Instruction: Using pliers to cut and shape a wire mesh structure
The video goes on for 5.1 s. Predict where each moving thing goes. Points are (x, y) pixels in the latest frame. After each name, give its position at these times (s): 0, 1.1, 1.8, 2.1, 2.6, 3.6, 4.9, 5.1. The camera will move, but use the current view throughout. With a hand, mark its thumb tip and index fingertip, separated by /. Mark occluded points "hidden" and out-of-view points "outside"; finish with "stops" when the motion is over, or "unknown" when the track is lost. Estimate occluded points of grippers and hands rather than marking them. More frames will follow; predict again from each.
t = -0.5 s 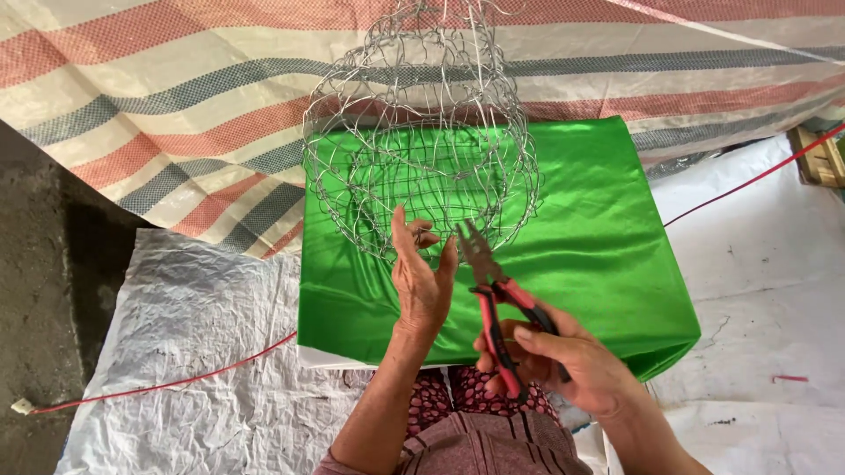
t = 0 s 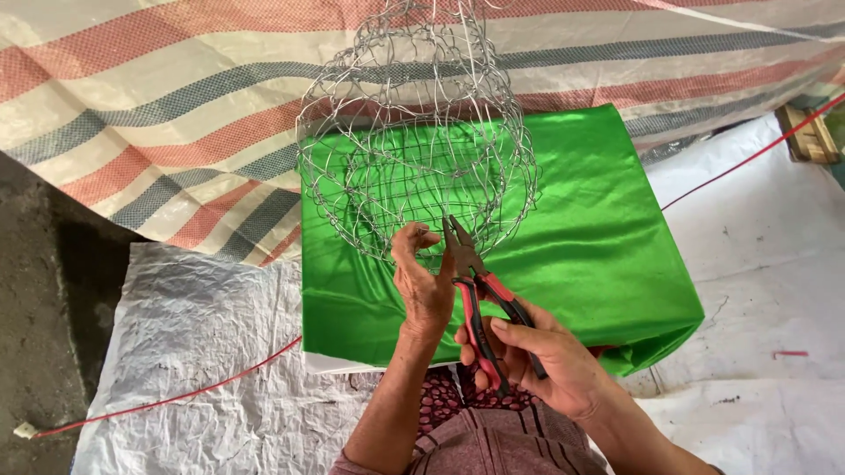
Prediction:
red and black pliers: (481, 293) (489, 272) (502, 262) (510, 258) (505, 256) (509, 248) (519, 292) (515, 289)
left hand: (450, 242)/(417, 226) (448, 243)/(419, 212) (452, 246)/(425, 209) (452, 243)/(425, 206) (452, 243)/(428, 207) (451, 242)/(427, 207) (447, 246)/(420, 213) (443, 246)/(420, 213)
right hand: (492, 326)/(465, 302) (507, 299)/(483, 262) (525, 276)/(496, 265) (537, 263)/(506, 250) (528, 268)/(502, 253) (532, 255)/(502, 237) (541, 325)/(533, 326) (536, 321)/(530, 320)

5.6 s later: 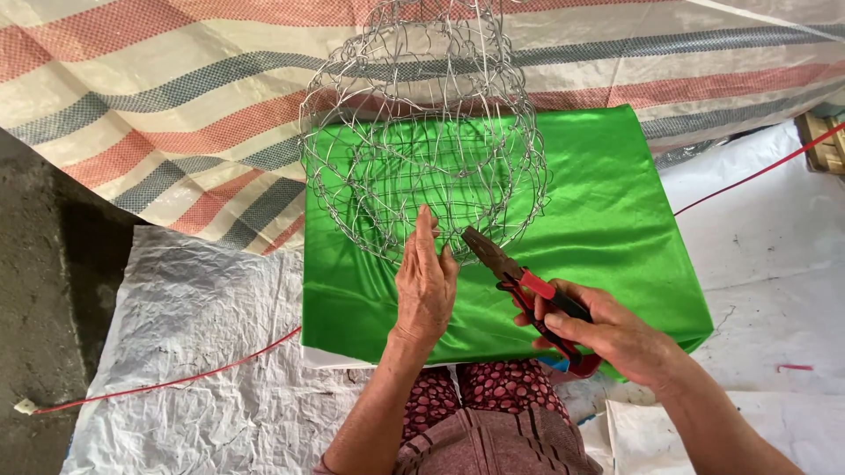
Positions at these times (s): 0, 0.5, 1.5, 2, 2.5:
red and black pliers: (524, 290) (519, 277) (515, 275) (509, 277) (507, 275)
right hand: (544, 319)/(523, 306) (540, 304)/(531, 302) (533, 292)/(508, 277) (510, 294)/(513, 318) (507, 295)/(508, 313)

